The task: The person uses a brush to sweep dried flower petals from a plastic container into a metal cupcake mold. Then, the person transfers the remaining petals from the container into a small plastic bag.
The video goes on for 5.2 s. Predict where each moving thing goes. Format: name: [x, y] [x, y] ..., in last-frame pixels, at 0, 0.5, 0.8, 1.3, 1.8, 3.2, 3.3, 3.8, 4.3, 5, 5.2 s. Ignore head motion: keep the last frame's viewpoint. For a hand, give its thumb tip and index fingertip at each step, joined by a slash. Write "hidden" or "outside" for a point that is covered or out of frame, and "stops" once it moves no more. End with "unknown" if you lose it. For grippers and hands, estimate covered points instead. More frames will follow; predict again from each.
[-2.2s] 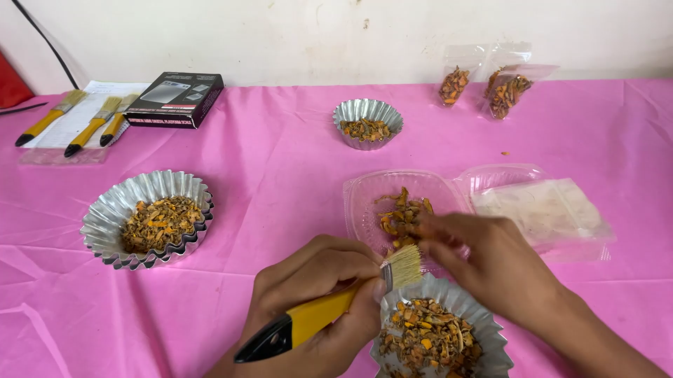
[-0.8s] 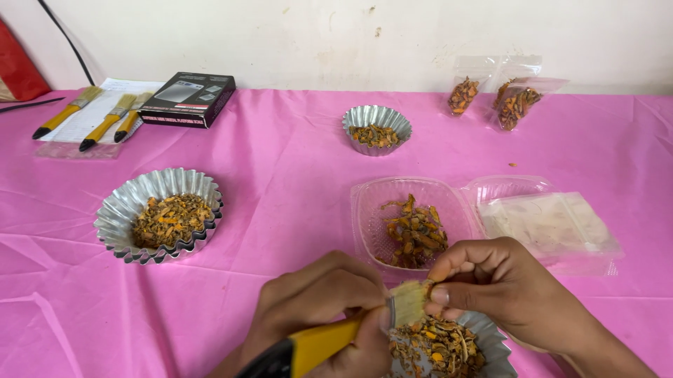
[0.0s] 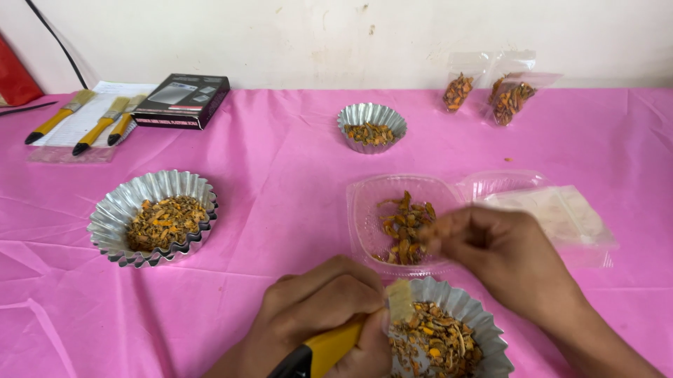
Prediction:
yellow-handled paintbrush: [339, 341] [353, 327] [355, 324] [343, 336] [330, 330] [344, 316] [343, 318] [342, 321] [339, 323] [329, 326] [321, 319]
left hand: [386, 305]/[373, 313] [384, 292]/[379, 306] [389, 293]/[382, 304] [382, 302]/[377, 317] [381, 299]/[380, 304] [386, 289]/[382, 293] [384, 292]/[380, 296] [386, 291]/[381, 295] [383, 296]/[381, 301] [385, 299]/[379, 308] [378, 296]/[375, 285]
right hand: [435, 243]/[428, 239] outside/[416, 376] outside/[429, 368] [422, 292]/[418, 284] [427, 291]/[443, 287] outside/[406, 373] [412, 377]/[440, 370] outside [416, 355]/[428, 361] [433, 279]/[426, 275] [435, 279]/[431, 275]

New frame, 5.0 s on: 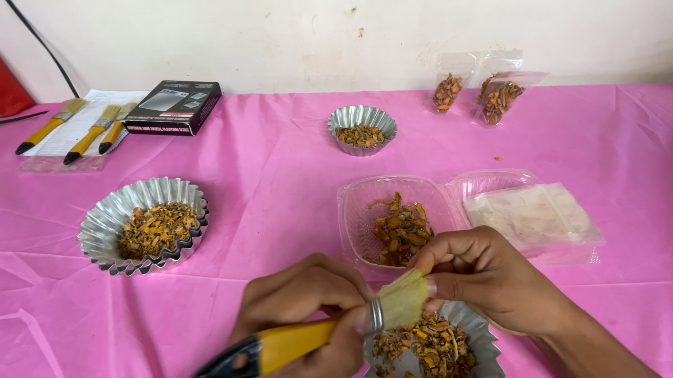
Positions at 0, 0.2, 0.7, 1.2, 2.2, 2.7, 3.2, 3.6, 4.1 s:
yellow-handled paintbrush: [313, 335] [304, 328] [317, 324] [336, 312] [347, 301] [321, 316] [331, 319] stops
dried orange petal piece: hidden hidden hidden hidden [428, 255] [426, 232] hidden hidden hidden
left hand: [369, 308]/[363, 316] [361, 305]/[359, 294] [365, 300]/[358, 293] [380, 293]/[391, 279] [378, 290]/[377, 276] [371, 296]/[380, 292] [374, 296]/[383, 289] stops
right hand: [422, 285]/[416, 282] [425, 286]/[421, 282] [422, 288]/[423, 283] [419, 272]/[416, 276] [422, 273]/[416, 271] [438, 234]/[439, 245] outside/[441, 347] [453, 355]/[418, 332] [435, 365]/[422, 334]

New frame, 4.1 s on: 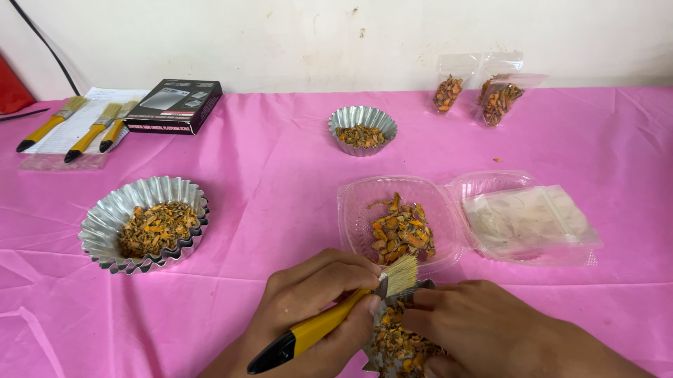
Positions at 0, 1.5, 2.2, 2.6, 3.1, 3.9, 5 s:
yellow-handled paintbrush: [331, 317] [367, 376] [349, 359] [338, 349] [329, 373] outside outside
dried orange petal piece: hidden hidden [455, 297] [436, 247] hidden hidden hidden
left hand: [374, 294]/[382, 287] [415, 374]/[421, 353] [398, 356]/[404, 334] [378, 332]/[384, 320] [371, 340]/[373, 325] [373, 356]/[371, 340] [374, 363]/[391, 368]
right hand: [433, 366]/[420, 335] [457, 307]/[430, 313] [454, 312]/[422, 297] [435, 251]/[452, 286] [446, 342]/[414, 324] [425, 336]/[432, 343] [440, 307]/[425, 305]

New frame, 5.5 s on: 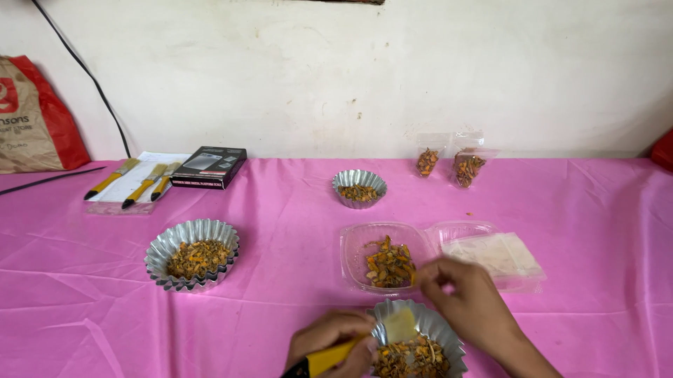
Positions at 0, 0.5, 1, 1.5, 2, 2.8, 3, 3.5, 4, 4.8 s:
yellow-handled paintbrush: [342, 353] [326, 289] [329, 302] [339, 307] [332, 303] [331, 300] [334, 302] [333, 303] [330, 303] [334, 306]
left hand: [371, 338]/[380, 333] [354, 285]/[350, 280] [347, 297]/[353, 288] [365, 307]/[362, 302] [348, 298]/[351, 292] [356, 293]/[353, 290] [355, 295]/[355, 291] [358, 296]/[356, 293] [349, 300]/[350, 291] [357, 305]/[352, 295]
right hand: [424, 283]/[414, 288] [393, 345]/[393, 336] [402, 314]/[397, 312] [406, 309]/[399, 308] [397, 286]/[399, 292] [404, 354]/[413, 351] [395, 355]/[418, 351] [387, 353]/[379, 346] [401, 325]/[399, 324] [404, 308]/[398, 312]

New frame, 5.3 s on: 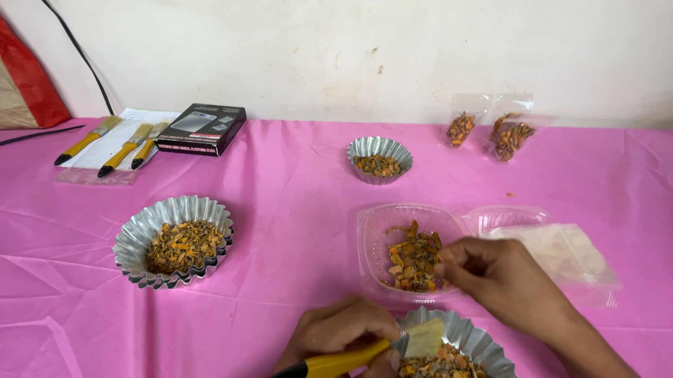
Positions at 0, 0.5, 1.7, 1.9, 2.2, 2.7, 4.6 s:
yellow-handled paintbrush: [357, 357] [361, 340] [341, 349] [332, 348] [337, 347] [340, 345] [389, 309]
left hand: [392, 351]/[396, 351] [390, 337]/[388, 328] [366, 335]/[381, 335] [365, 335]/[374, 337] [368, 334]/[381, 334] [374, 336]/[383, 332] [372, 321]/[379, 316]
right hand: [436, 267]/[447, 286] [425, 368]/[414, 355] [446, 272]/[446, 277] [437, 298]/[433, 296] outside/[394, 366] outside [448, 323]/[429, 309]

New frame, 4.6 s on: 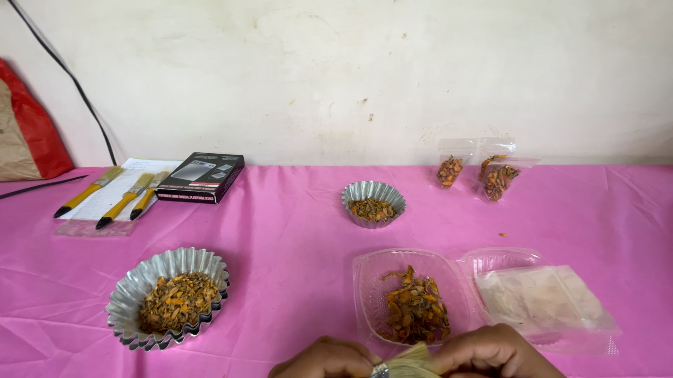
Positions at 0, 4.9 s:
left hand: outside/[377, 377] [349, 377]/[370, 374]
right hand: outside/[428, 367] [428, 360]/[423, 355]

